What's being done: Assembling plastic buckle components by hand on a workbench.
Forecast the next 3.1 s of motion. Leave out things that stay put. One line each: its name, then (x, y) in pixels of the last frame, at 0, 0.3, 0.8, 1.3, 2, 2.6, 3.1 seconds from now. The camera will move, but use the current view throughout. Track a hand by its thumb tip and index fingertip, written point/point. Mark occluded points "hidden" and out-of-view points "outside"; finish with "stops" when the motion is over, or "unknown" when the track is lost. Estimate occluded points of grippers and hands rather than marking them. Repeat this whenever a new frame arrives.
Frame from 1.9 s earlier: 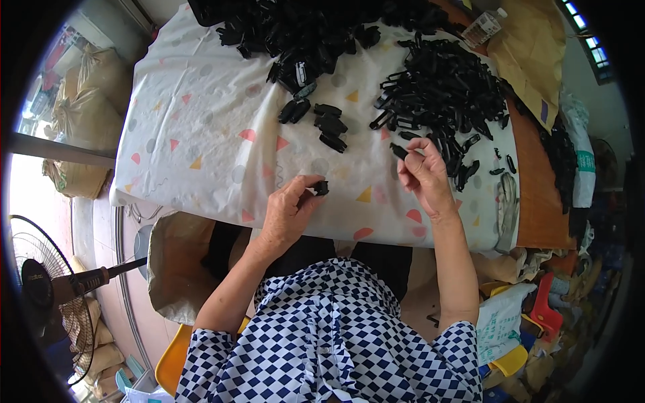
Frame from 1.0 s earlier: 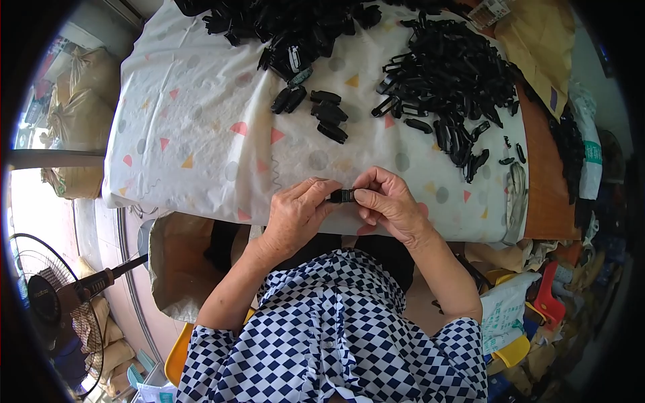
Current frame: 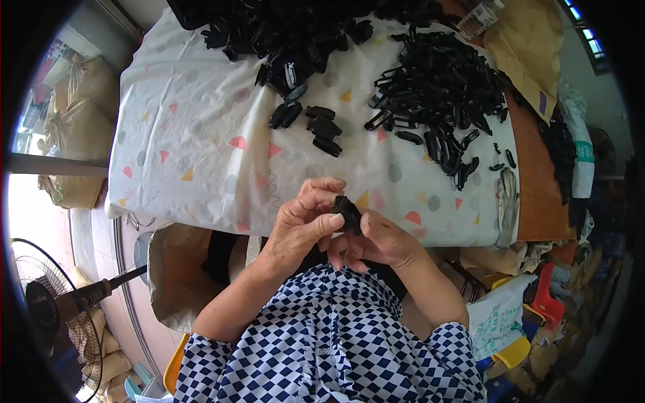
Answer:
black plastic buckle body: (345, 210) (338, 192) hidden hidden hidden hidden hidden
black plastic buckle frame: (352, 221) (345, 197) hidden hidden hidden hidden hidden
black plastic buckle body: (326, 146) (326, 146) (328, 147) (322, 164) (340, 191) (335, 193) (339, 199)
black plastic buckle frame: (409, 137) (409, 137) (409, 136) (390, 155) (358, 197) (351, 197) (347, 200)
left hand: (339, 219)/(343, 208) (344, 195)/(357, 192) (315, 143)/(311, 139) (323, 169)/(317, 158) (338, 202)/(332, 191) (338, 204)/(333, 190) (342, 210)/(339, 195)
right hand: (368, 215)/(320, 216) (352, 201)/(326, 197) (411, 147)/(418, 133) (398, 164)/(398, 160) (366, 192)/(360, 185) (357, 194)/(353, 190) (351, 201)/(356, 201)

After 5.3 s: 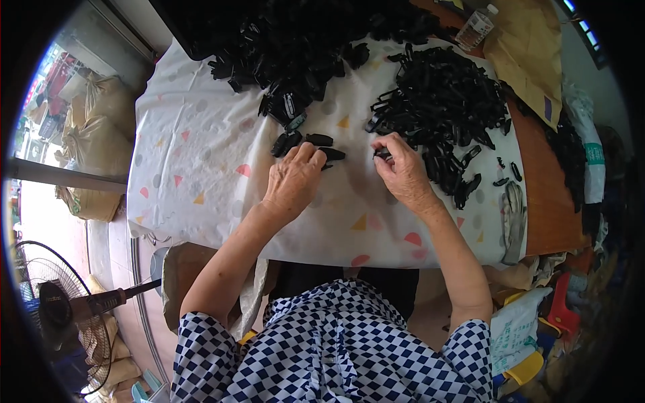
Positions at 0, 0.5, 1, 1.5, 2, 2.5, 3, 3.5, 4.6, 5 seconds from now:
black plastic buckle body: (324, 165) (331, 208) (334, 225) (337, 247) (347, 237) (333, 193) hidden hidden hidden hidden
black plastic buckle frame: (383, 153) (364, 203) (359, 224) (348, 244) (354, 241) (340, 201) hidden hidden hidden hidden
black plastic buckle body: (333, 154) (333, 154) (333, 154) (333, 154) (333, 154) (333, 154) (338, 157) (334, 181) (348, 219) (344, 237)
black plastic buckle frame: hidden hidden hidden hidden hidden hidden hidden (393, 147) (358, 220) (352, 235)
left hand: (318, 172)/(317, 161) (337, 215)/(336, 197) (338, 233)/(336, 216) (337, 252)/(336, 237) (347, 249)/(348, 231) (335, 193)/(349, 192) (331, 162)/(329, 153) (339, 193)/(345, 177) (348, 228)/(352, 211) (342, 246)/(344, 230)
right hand: (380, 156)/(373, 143) (364, 204)/(363, 193) (358, 227)/(360, 214) (352, 242)/(357, 237) (354, 234)/(342, 231) (351, 206)/(333, 216) (382, 142)/(396, 140) (398, 148)/(392, 143) (365, 220)/(365, 217) (355, 236)/(362, 236)

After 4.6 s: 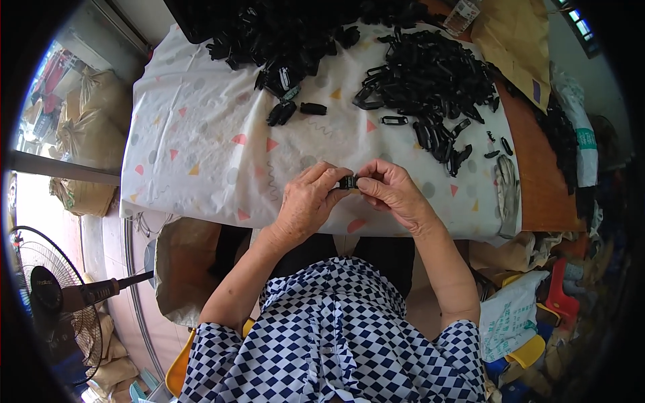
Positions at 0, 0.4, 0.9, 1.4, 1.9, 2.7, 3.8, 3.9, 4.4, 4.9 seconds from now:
black plastic buckle body: (344, 182) (340, 201) (340, 166) (332, 146) (296, 188) hidden hidden hidden hidden hidden
black plastic buckle frame: (354, 182) (347, 200) (350, 177) (338, 151) (304, 203) hidden hidden hidden hidden hidden
black plastic buckle body: (313, 109) (313, 109) (313, 109) (313, 109) (313, 109) (317, 108) (341, 173) (342, 173) (347, 195) (346, 173)
black plastic buckle frame: (394, 120) (394, 120) (394, 120) (394, 120) (394, 120) (389, 120) (355, 176) (353, 174) (355, 196) (359, 184)
left hand: (343, 192)/(347, 174) (337, 212)/(339, 195) (340, 175)/(344, 165) (337, 146)/(350, 147) (296, 190)/(310, 191) (322, 115)/(314, 103) (340, 185)/(339, 165) (340, 184)/(342, 165) (345, 207)/(342, 191) (350, 191)/(347, 177)
right hand: (360, 181)/(360, 180) (351, 201)/(357, 202) (358, 162)/(322, 176) (345, 151)/(322, 151) (339, 195)/(329, 188) (388, 126)/(390, 117) (359, 173)/(354, 172) (359, 172)/(355, 172) (355, 195)/(359, 197) (361, 173)/(338, 180)

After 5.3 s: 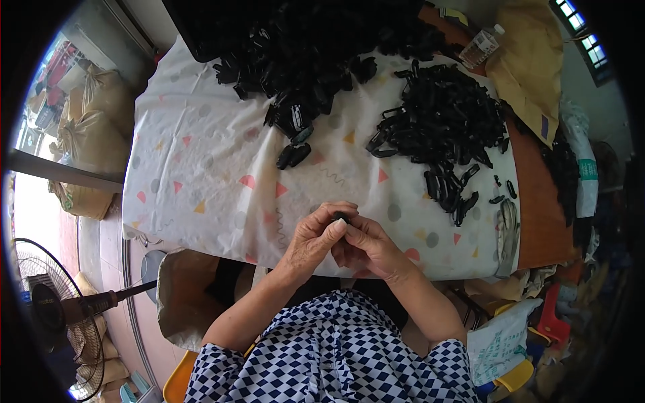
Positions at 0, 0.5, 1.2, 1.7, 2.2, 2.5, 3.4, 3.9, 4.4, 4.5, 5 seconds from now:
black plastic buckle body: (299, 155) (319, 176) (345, 205) (356, 232) (352, 248) (354, 255) (303, 205) hidden hidden hidden hidden
black plastic buckle frame: hidden hidden (371, 211) (372, 235) (359, 245) (359, 252) (315, 223) hidden hidden hidden hidden
black plastic buckle body: (285, 157) (285, 157) (285, 157) (285, 157) (285, 157) (285, 157) (285, 157) (285, 164) (339, 208) (349, 217) (366, 237)
black plastic buckle frame: hidden hidden hidden hidden hidden hidden hidden hidden (384, 207) (382, 215) (379, 235)
left hand: (343, 221)/(354, 219) (300, 163)/(305, 157) (343, 214)/(342, 196) (352, 240)/(353, 223) (351, 251)/(352, 239) (352, 259)/(352, 247) (317, 201)/(321, 200) (271, 163)/(279, 157) (348, 219)/(346, 199) (357, 226)/(356, 208) (363, 245)/(365, 227)
right hand: (350, 224)/(329, 227) (388, 166)/(385, 153) (383, 210)/(383, 204) (385, 232)/(382, 226) (364, 245)/(368, 240) (365, 249)/(365, 250) (340, 220)/(336, 205) (388, 142)/(382, 133) (398, 188)/(394, 189) (397, 200)/(392, 202) (389, 232)/(390, 227)

